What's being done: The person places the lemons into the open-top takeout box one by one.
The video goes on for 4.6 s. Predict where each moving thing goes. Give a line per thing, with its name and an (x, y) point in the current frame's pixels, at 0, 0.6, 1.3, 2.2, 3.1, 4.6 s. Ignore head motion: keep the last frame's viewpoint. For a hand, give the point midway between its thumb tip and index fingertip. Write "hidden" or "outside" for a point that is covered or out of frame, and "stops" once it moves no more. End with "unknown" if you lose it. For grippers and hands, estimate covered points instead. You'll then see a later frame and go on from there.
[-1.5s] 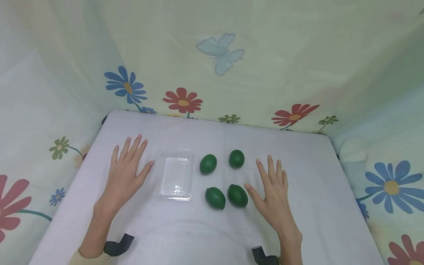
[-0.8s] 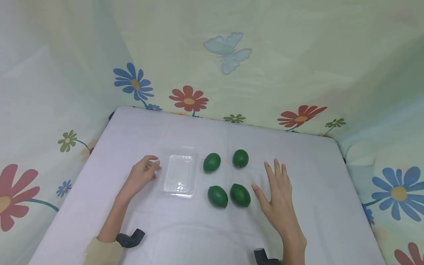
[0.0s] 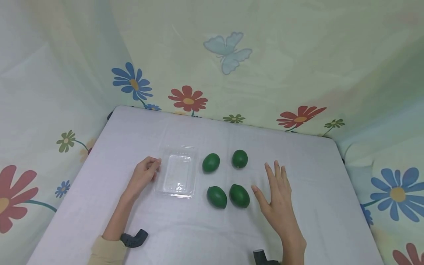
green lemon: (239, 196) (239, 196) (239, 196) (240, 195) (239, 192) (171, 181)
right hand: (269, 177) (268, 178) (263, 184) (245, 194) (245, 191) (176, 181)

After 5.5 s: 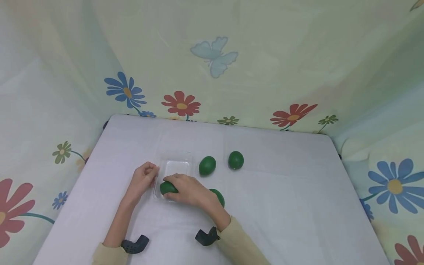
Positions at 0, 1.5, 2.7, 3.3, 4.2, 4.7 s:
green lemon: (216, 198) (216, 198) (214, 199) (214, 199) (193, 176) (178, 169)
right hand: (174, 188) (220, 194) (219, 199) (219, 199) (199, 176) (183, 168)

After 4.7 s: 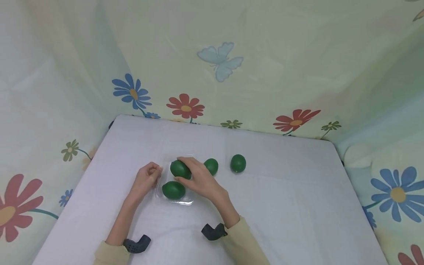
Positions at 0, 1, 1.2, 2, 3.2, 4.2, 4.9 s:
right hand: (185, 169) (178, 170) (178, 171) (181, 171) (235, 166) (244, 160) (244, 161)

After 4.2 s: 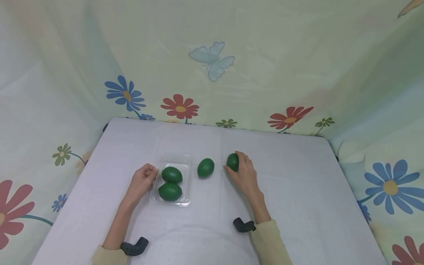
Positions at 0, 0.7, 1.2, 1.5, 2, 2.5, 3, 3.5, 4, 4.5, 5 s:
green lemon: (234, 162) (234, 162) (226, 160) (209, 162) (188, 164) (183, 165) stops
right hand: (240, 159) (240, 160) (231, 159) (214, 161) (192, 164) (187, 164) (186, 164) (189, 164) (189, 164) (199, 165) (212, 166)

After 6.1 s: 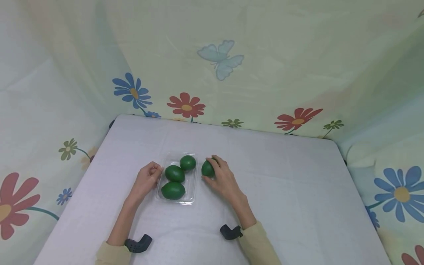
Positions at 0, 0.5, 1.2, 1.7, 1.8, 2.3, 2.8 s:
green lemon: (210, 168) (211, 169) (202, 175) (189, 177) stops
right hand: (214, 168) (216, 169) (207, 177) (193, 180) stops

